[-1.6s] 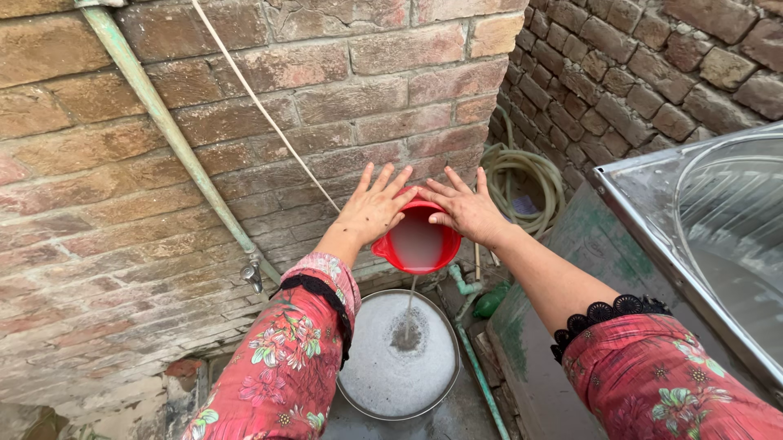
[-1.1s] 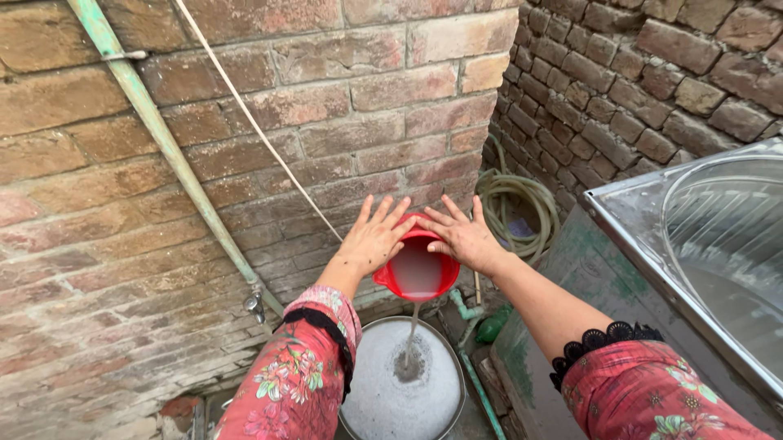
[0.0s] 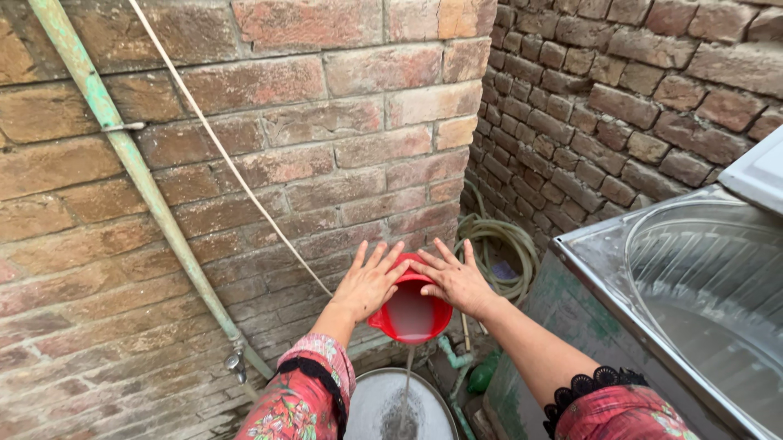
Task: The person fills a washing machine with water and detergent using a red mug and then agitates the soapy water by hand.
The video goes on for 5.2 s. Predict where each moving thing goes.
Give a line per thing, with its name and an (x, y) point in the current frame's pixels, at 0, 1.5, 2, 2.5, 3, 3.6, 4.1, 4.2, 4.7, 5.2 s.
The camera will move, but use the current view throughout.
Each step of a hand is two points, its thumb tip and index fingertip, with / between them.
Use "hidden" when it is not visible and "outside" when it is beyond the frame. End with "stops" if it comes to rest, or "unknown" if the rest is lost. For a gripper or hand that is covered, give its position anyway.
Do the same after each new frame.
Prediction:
red plastic mug: (412, 304) (411, 295) (410, 292) (410, 287) (410, 282) (411, 276) (412, 273) (413, 272) (414, 271) (411, 294)

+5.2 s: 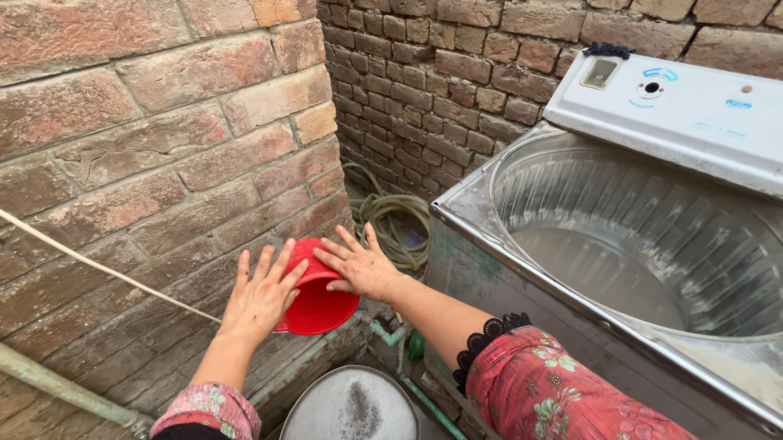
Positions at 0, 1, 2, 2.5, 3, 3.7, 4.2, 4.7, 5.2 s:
red plastic mug: (314, 291) (360, 268) (526, 207) (584, 219) (591, 259) (589, 263) (591, 266) (588, 266) (578, 263)
left hand: (295, 293)/(306, 258) (341, 248)/(355, 214) (516, 171)/(542, 140) (580, 191)/(600, 167) (580, 242)/(594, 222) (577, 243)/(585, 226) (575, 244)/(581, 229) (575, 243)/(587, 225) (574, 243)/(586, 224)
right hand: (330, 290)/(317, 250) (378, 250)/(379, 205) (551, 188)/(561, 143) (612, 206)/(607, 176) (611, 251)/(605, 224) (609, 254)/(601, 229) (609, 254)/(603, 231) (607, 254)/(602, 230) (596, 252)/(593, 226)

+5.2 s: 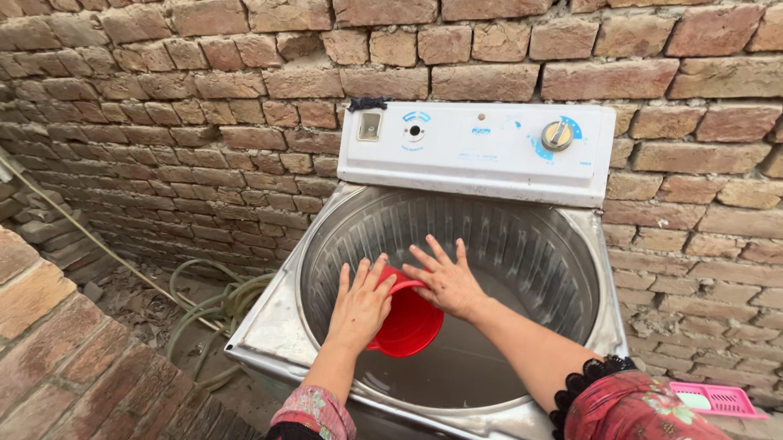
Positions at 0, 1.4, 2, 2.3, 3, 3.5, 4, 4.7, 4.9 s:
red plastic mug: (403, 315) (409, 290) (417, 300) (414, 305) (413, 296) (412, 294) (410, 296) (410, 302) (412, 306)
left hand: (387, 300)/(392, 275) (392, 281)/(405, 257) (403, 284)/(413, 266) (401, 304)/(407, 278) (397, 304)/(401, 278) (394, 305)/(398, 280) stops
right hand: (418, 292)/(406, 266) (420, 285)/(415, 253) (422, 292)/(418, 265) (419, 301)/(414, 274) (416, 301)/(408, 275) (419, 301)/(404, 275) (420, 301)/(403, 279) (415, 312)/(401, 281) (416, 306)/(410, 268)

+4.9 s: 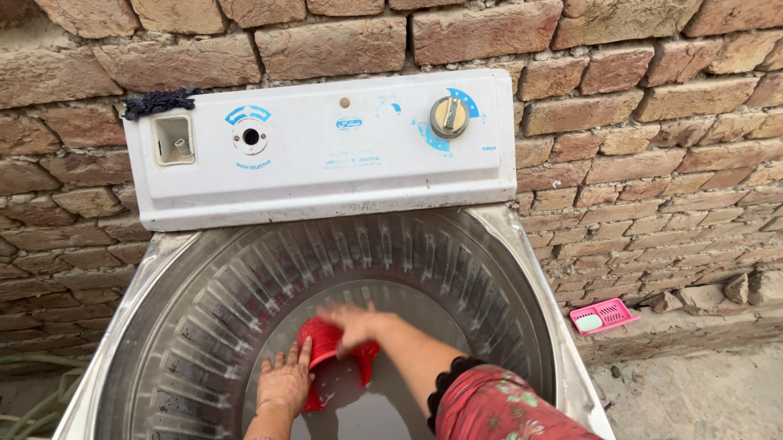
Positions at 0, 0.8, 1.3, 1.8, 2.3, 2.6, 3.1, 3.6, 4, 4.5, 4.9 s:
red plastic mug: (334, 359) (332, 366) (329, 367) (324, 370) (325, 369) (322, 370) (322, 378) (322, 383) (320, 380) (322, 374) (323, 370)
left hand: (311, 375)/(306, 338) (307, 375)/(304, 340) (306, 374)/(302, 343) (285, 387)/(287, 348) (296, 373)/(291, 346) (306, 375)/(298, 352) (297, 373)/(288, 350) (289, 375)/(289, 353) (302, 374)/(292, 350) (302, 385)/(292, 355) (303, 380)/(299, 346)
right hand: (340, 360)/(319, 309) (350, 395)/(318, 335) (350, 397)/(316, 339) (345, 398)/(315, 343) (340, 387)/(321, 340) (340, 373)/(324, 339) (339, 374)/(329, 336) (340, 372)/(337, 336) (334, 377)/(336, 339) (338, 368)/(334, 337) (335, 367)/(325, 335)

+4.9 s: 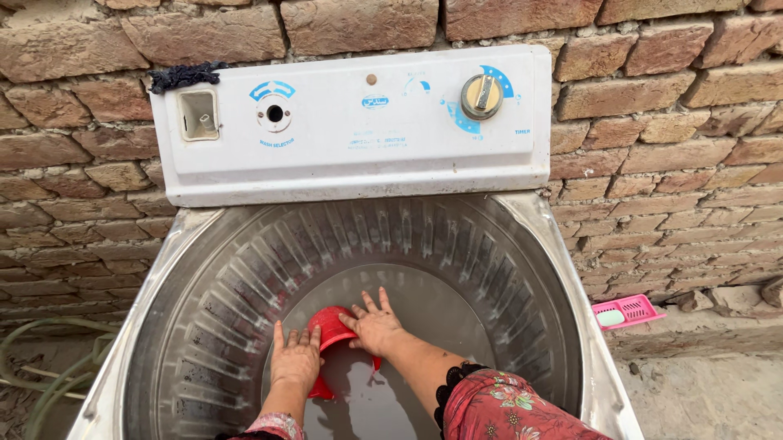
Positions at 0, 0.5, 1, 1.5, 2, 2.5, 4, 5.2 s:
red plastic mug: (339, 350) (340, 349) (339, 346) (338, 354) (340, 357) (343, 360) (325, 395) outside
left hand: (319, 359)/(316, 326) (319, 356)/(315, 321) (317, 349)/(314, 316) (315, 346)/(314, 317) (317, 346)/(317, 317) (320, 342)/(318, 318) (280, 377)/(281, 334) outside
right hand: (350, 347)/(341, 316) (349, 343)/(338, 313) (348, 337)/(338, 308) (346, 341)/(338, 313) (348, 342)/(341, 314) (351, 340)/(343, 315) (332, 358)/(323, 316) outside/(210, 407)

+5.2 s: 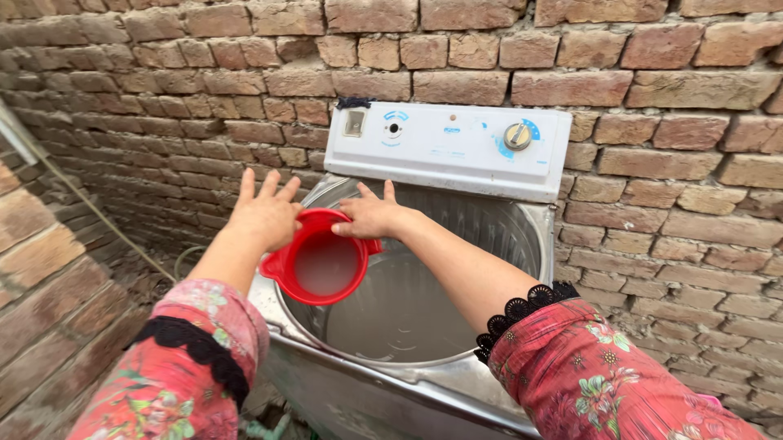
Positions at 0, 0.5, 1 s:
red plastic mug: (322, 258) (239, 289) (152, 379)
left hand: (298, 227)/(298, 208) (207, 255)/(211, 236) (113, 347)/(118, 326)
right hand: (334, 231)/(335, 216) (252, 257)/(260, 241) (167, 347)/(182, 321)

